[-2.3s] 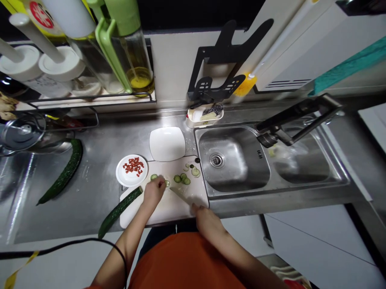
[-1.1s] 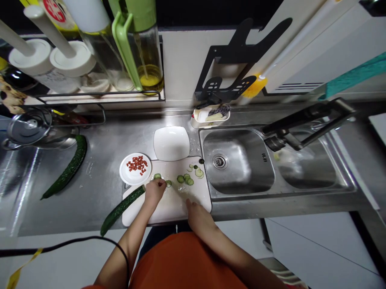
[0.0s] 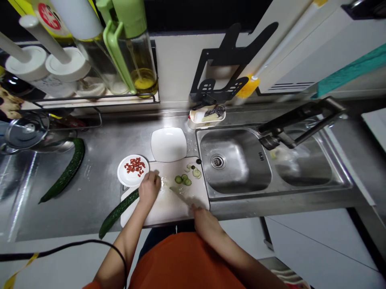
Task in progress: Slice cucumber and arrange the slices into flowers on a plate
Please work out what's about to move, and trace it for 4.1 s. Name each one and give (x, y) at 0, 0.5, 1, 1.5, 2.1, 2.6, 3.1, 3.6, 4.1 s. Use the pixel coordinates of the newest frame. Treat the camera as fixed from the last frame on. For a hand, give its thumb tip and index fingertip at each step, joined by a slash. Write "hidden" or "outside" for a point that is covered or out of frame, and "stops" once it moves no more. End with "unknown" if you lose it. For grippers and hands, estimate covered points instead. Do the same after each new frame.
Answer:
cucumber slice: (178, 179) (179, 179) (179, 180) (178, 179) (168, 184) (168, 185) (168, 185) (168, 184) (157, 178)
left hand: (158, 178)/(158, 174) (177, 181)/(177, 178) (177, 182)/(178, 180) (175, 180)/(175, 183) (166, 185)/(167, 183) (164, 185)/(166, 186) (164, 184)/(165, 185) (165, 184)/(166, 185) (156, 180)/(157, 182)
right hand: (204, 219)/(193, 211) (205, 218)/(194, 211) (206, 218)/(195, 212) (207, 219)/(196, 212) (207, 220)/(196, 213) (199, 213)/(190, 207) (195, 210)/(188, 205) (200, 215)/(192, 209) (205, 218)/(194, 209)

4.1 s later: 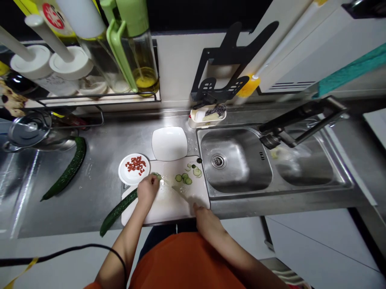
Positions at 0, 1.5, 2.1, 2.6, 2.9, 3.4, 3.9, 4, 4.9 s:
cucumber slice: (179, 177) (179, 178) (172, 181) (171, 181) (171, 181) (171, 181) (169, 180) (167, 178) (159, 173)
left hand: (157, 179)/(157, 180) (178, 178)/(178, 177) (169, 180)/(169, 182) (167, 181)/(168, 182) (166, 181)/(168, 182) (166, 181)/(168, 182) (166, 179)/(166, 182) (165, 178)/(164, 181) (161, 175)/(160, 173)
right hand: (205, 217)/(194, 208) (204, 213)/(195, 208) (208, 215)/(197, 208) (199, 206)/(190, 198) (198, 205)/(189, 198) (196, 205)/(189, 200) (203, 212)/(194, 204) stops

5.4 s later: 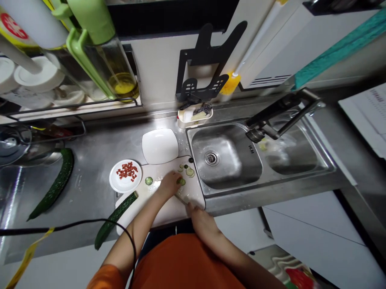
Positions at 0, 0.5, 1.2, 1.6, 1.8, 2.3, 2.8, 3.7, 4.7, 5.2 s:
cucumber slice: (182, 182) (182, 182) (170, 179) (164, 185) (163, 185) (163, 185) (163, 185) (150, 181) stops
left hand: (179, 183)/(182, 179) (181, 182)/(184, 180) (169, 181)/(171, 181) (162, 185)/(162, 186) (160, 185)/(162, 186) (159, 185)/(161, 185) (159, 185)/(160, 186) (150, 182)/(150, 184) (171, 182)/(170, 182) (176, 184)/(176, 183)
right hand: (198, 211)/(190, 207) (198, 211)/(191, 208) (199, 211)/(190, 207) (203, 215)/(191, 205) (201, 214)/(190, 206) (191, 210)/(184, 205) (189, 210)/(182, 205) (197, 214)/(188, 207) (200, 213)/(192, 208) (203, 214)/(194, 208)

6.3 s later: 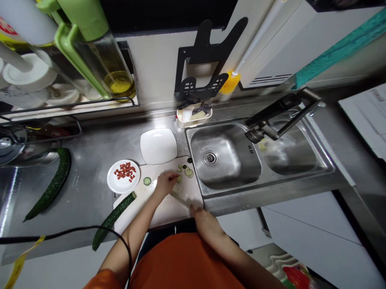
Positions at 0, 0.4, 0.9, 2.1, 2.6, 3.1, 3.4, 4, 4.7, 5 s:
kitchen knife: (183, 201) (184, 201) (184, 200) (180, 196) (175, 196) (175, 196) (177, 198) (178, 198) (180, 199) (183, 201)
cucumber slice: (179, 178) (178, 178) (177, 178) (160, 186) (160, 186) (160, 185) (161, 185) (146, 181) stops
left hand: (177, 179)/(179, 176) (179, 180)/(180, 176) (177, 180)/(177, 177) (156, 187)/(158, 189) (156, 186)/(158, 188) (156, 186)/(158, 188) (157, 186)/(158, 188) (145, 183)/(146, 184) (162, 180)/(162, 178) (174, 182)/(175, 177)
right hand: (202, 215)/(193, 207) (202, 214)/(193, 207) (202, 213)/(192, 206) (200, 213)/(189, 203) (189, 208)/(181, 202) (187, 207)/(179, 201) (191, 211)/(182, 205) (197, 215)/(187, 206) (198, 215)/(189, 208) (201, 217)/(191, 208)

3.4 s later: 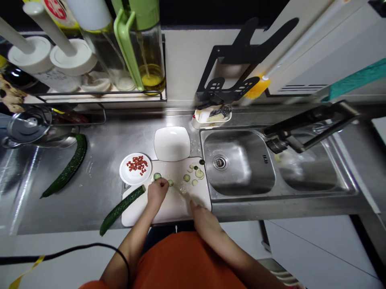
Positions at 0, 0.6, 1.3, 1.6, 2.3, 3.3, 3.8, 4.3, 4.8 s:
cucumber slice: (171, 183) (158, 177) stops
cucumber slice: (186, 177) (186, 177) (186, 177) (187, 178) (189, 178) (178, 180) (171, 183) stops
left hand: (167, 183)/(168, 185) (156, 179)/(157, 179) (174, 177)/(173, 176) (184, 181)/(185, 177) (186, 182)/(189, 177) (177, 180)/(177, 180) (169, 183)/(169, 181) (168, 184)/(169, 186) (168, 183)/(169, 186)
right hand: (202, 213)/(192, 205) (207, 218)/(195, 208) (208, 218)/(197, 209) (211, 220)/(200, 210) (213, 220)/(201, 210) (213, 223)/(200, 210) (211, 222)/(198, 208) (201, 213)/(192, 207) (198, 212)/(190, 205)

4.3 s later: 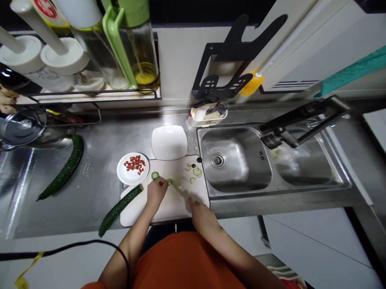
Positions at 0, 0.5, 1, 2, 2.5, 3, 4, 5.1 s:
kitchen knife: (186, 196) (185, 196) (186, 198) (187, 197) (203, 184) (205, 183) (203, 177) (202, 182)
cucumber slice: (169, 182) (170, 182) (169, 182) (155, 175) stops
dark cucumber end piece: (199, 160) (199, 160) (199, 160) (199, 160) (199, 160) (199, 157) (197, 145) (230, 164)
left hand: (165, 182)/(166, 185) (165, 182)/(167, 184) (167, 182)/(167, 185) (152, 178)/(153, 174) (156, 178)/(155, 172) (156, 178)/(155, 172) (157, 172)/(155, 166) (158, 154)/(155, 153)
right hand: (199, 210)/(190, 204) (196, 209)/(188, 203) (201, 214)/(192, 206) (206, 216)/(194, 202) (207, 210)/(202, 193) (197, 200)/(199, 187) (199, 187)/(198, 180) (190, 146)/(186, 146)

